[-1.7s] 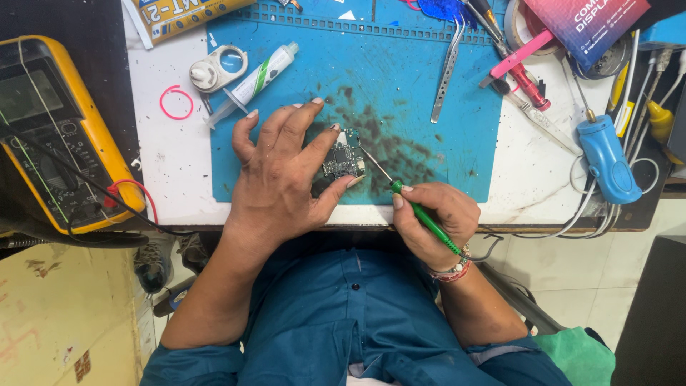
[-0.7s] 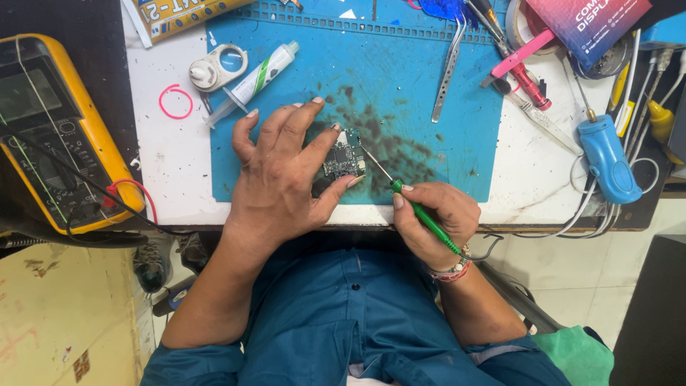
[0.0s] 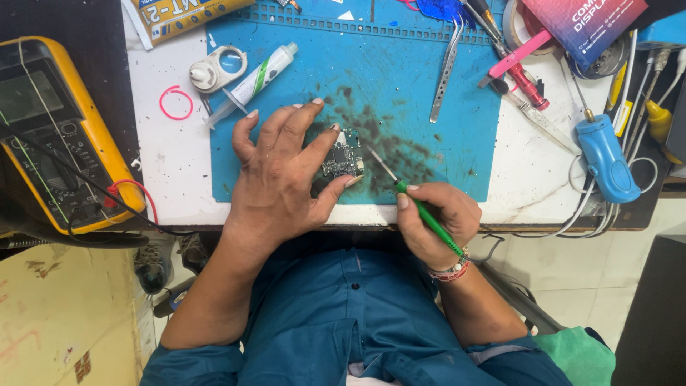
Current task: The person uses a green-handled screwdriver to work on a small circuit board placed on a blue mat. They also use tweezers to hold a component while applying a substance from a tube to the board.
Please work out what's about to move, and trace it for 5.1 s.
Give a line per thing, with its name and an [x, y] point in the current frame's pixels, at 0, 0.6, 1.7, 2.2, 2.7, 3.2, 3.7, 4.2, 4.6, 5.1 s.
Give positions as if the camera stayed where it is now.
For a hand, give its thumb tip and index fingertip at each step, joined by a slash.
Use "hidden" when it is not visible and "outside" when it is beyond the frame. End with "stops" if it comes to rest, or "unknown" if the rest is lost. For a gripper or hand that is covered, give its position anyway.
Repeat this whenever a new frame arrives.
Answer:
green-handled screwdriver-like tool: [416, 203] [424, 200] [399, 212] stops
small circuit board: [342, 154] [345, 148] [335, 142] stops
left hand: [351, 182]/[332, 132] [355, 178]/[328, 128] [336, 181]/[333, 156] stops
right hand: [405, 193]/[415, 187] [411, 195]/[426, 186] [387, 206]/[396, 201] stops

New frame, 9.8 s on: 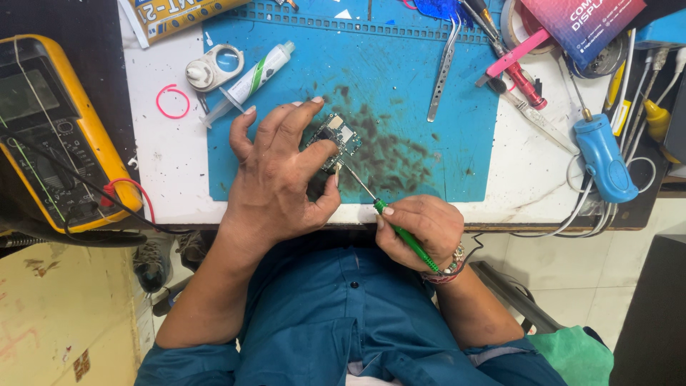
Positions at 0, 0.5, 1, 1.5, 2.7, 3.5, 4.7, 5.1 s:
green-handled screwdriver-like tool: [393, 221] [400, 217] [409, 217] [478, 214] [408, 205] stops
left hand: [335, 181]/[330, 155] [325, 190]/[334, 148] [344, 176]/[329, 111] [346, 180]/[338, 117] [338, 177]/[334, 122] stops
right hand: [382, 212]/[388, 211] [389, 209]/[399, 207] [403, 211]/[414, 206] [473, 203]/[484, 202] [399, 196]/[408, 194] [400, 197]/[406, 194] [399, 197]/[406, 194] [393, 197]/[400, 194]

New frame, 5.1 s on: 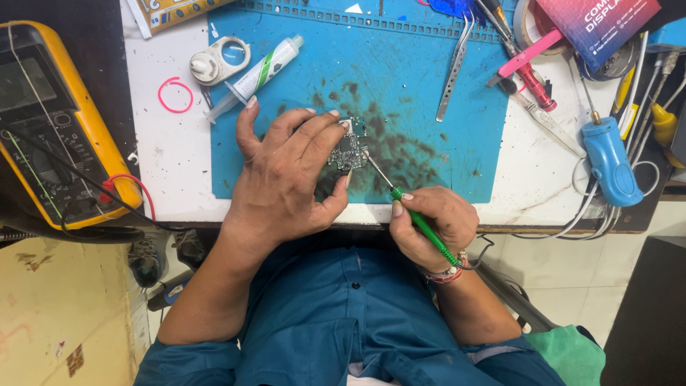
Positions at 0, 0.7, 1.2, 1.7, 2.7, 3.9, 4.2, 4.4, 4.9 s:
green-handled screwdriver-like tool: [411, 210] [410, 209] [416, 210] [435, 209] [471, 215] [405, 217] stops
small circuit board: [347, 145] [347, 145] [347, 144] [348, 141] [371, 150] stops
left hand: [345, 179]/[340, 126] [345, 179]/[340, 127] [344, 178]/[342, 127] [358, 170]/[337, 121] [343, 177]/[367, 137] [346, 179]/[337, 153] stops
right hand: [400, 200]/[408, 198] [400, 200]/[408, 197] [408, 202]/[417, 198] [429, 205]/[440, 199] [465, 205]/[474, 203] [395, 208]/[403, 205] stops

